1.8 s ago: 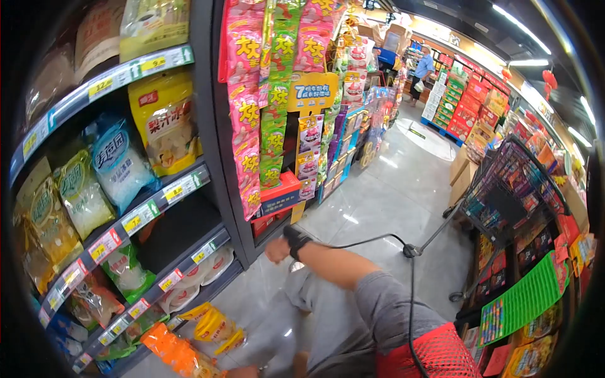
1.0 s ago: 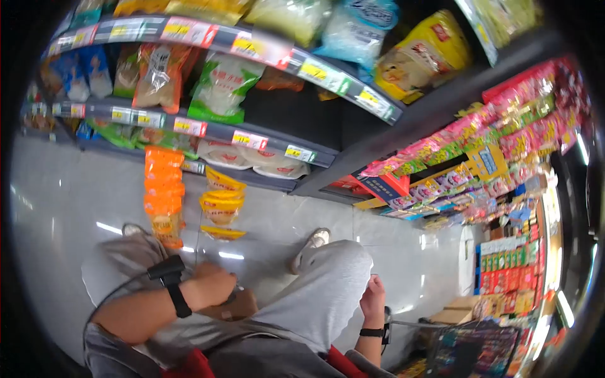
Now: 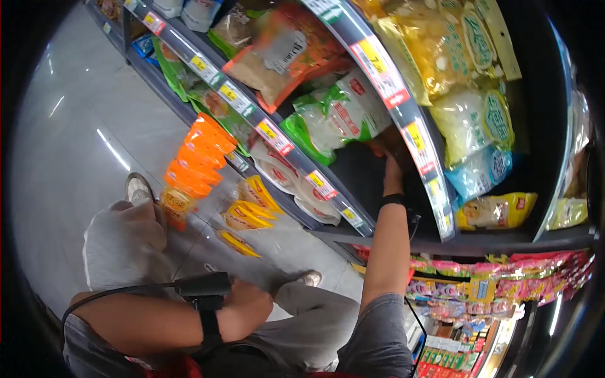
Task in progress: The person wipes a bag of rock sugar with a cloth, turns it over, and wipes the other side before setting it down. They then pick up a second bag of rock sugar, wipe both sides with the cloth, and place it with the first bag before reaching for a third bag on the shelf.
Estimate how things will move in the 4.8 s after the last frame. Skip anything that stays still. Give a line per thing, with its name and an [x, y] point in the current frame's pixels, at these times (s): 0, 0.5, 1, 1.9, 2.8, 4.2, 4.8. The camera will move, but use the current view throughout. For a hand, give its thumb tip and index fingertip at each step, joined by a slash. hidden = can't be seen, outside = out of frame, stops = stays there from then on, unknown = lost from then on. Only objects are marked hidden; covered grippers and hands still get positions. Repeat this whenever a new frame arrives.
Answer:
orange bag of rock sugar: [381, 145] [377, 156] [387, 258] [315, 299] [311, 277] [313, 287] [297, 288]
gray cloth: hidden hidden [323, 280] [290, 301] [306, 299] [327, 283] [317, 295]
left hand: [258, 311]/[255, 306] [259, 307]/[258, 304] [305, 286]/[314, 272] [314, 281]/[310, 273] [310, 285]/[314, 284] [306, 300]/[339, 277] [300, 319]/[328, 303]
right hand: [384, 147]/[395, 140] [386, 160]/[392, 152] [380, 272]/[382, 254] [313, 322]/[318, 308] [309, 300]/[317, 289] [309, 314]/[300, 304] [291, 324]/[290, 306]

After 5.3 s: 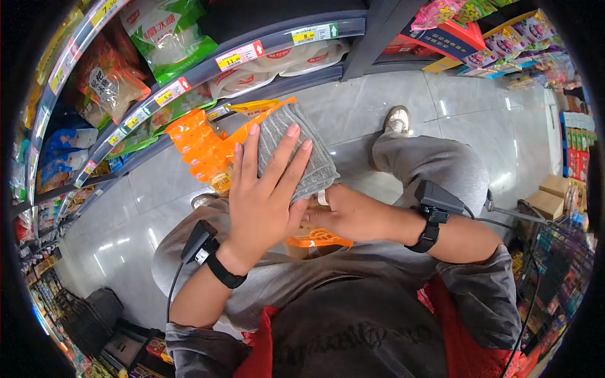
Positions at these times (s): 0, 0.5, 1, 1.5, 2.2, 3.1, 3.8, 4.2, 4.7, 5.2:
orange bag of rock sugar: [288, 180] [296, 177] [293, 158] [320, 118] [316, 135] [345, 109] [315, 149] [343, 108] [286, 112] [235, 138]
gray cloth: [295, 153] [276, 138] [251, 125] [292, 152] [266, 147] [316, 196] [304, 161] [304, 193] [276, 155] [296, 136]
left hand: [294, 194]/[309, 145] [278, 176]/[273, 127] [260, 166]/[253, 121] [287, 197]/[300, 151] [255, 188]/[254, 144] [306, 226]/[317, 195] [301, 207]/[316, 167] [268, 211]/[272, 183] [265, 174]/[267, 146] [209, 166]/[235, 138]
right hand: [306, 218]/[301, 207] [301, 212]/[289, 197] [309, 193]/[294, 178] [343, 138]/[325, 126] [337, 137]/[319, 138] [373, 111]/[346, 108] [333, 155]/[307, 158] [381, 109]/[346, 104] [311, 176]/[305, 144] [344, 113]/[327, 91]

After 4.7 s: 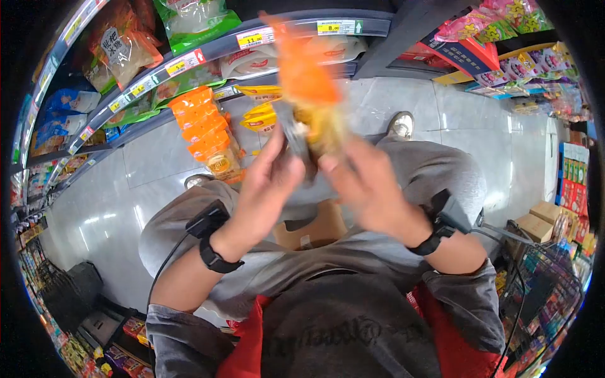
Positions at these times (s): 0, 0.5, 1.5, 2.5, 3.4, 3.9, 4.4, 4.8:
orange bag of rock sugar: [312, 94] [254, 113] [256, 138] [274, 156] [277, 161] [291, 156] [288, 147] [291, 152]
gray cloth: [293, 137] [319, 119] [382, 80] [303, 132] [301, 110] [340, 110] [347, 103] [346, 102]
left hand: [281, 153]/[283, 127] [223, 137]/[252, 113] [246, 146]/[252, 114] [250, 156]/[288, 136] [250, 161]/[290, 145] [242, 140]/[273, 132] [223, 130]/[249, 137] [242, 130]/[294, 120]
right hand: [330, 161]/[326, 129] [373, 104]/[357, 81] [415, 103]/[396, 89] [310, 133]/[308, 100] [307, 126]/[315, 72] [342, 112]/[353, 82] [351, 106]/[366, 63] [353, 102]/[355, 70]

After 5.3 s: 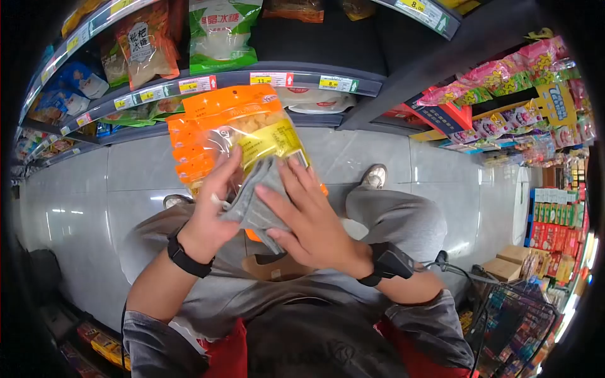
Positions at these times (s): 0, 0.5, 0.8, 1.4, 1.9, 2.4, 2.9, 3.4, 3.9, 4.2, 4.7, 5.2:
orange bag of rock sugar: [251, 146] [243, 157] [222, 150] [222, 154] [283, 170] [273, 195] [249, 262] [221, 208] [216, 195] [212, 196] [208, 192] [202, 188]
gray cloth: [262, 201] [289, 171] [293, 177] [316, 162] [304, 200] [292, 214] [265, 260] [285, 245] [283, 241] [282, 238] [282, 223] [287, 225]
left hand: [241, 175]/[256, 145] [226, 146]/[256, 137] [198, 135]/[229, 124] [198, 141]/[222, 129] [278, 223]/[278, 181] [267, 248]/[272, 205] [234, 258]/[241, 252] [201, 223]/[206, 221] [192, 196]/[189, 187] [223, 210]/[219, 213] [194, 198]/[211, 193] [187, 192]/[202, 188]
right hand: [276, 227]/[271, 179] [293, 188]/[307, 138] [302, 189]/[308, 152] [330, 183]/[324, 152] [281, 218]/[298, 162] [285, 229]/[281, 184] [280, 267]/[260, 243] [293, 253]/[285, 230] [295, 252]/[288, 232] [298, 249]/[289, 225] [294, 236]/[285, 209] [299, 239]/[291, 210]

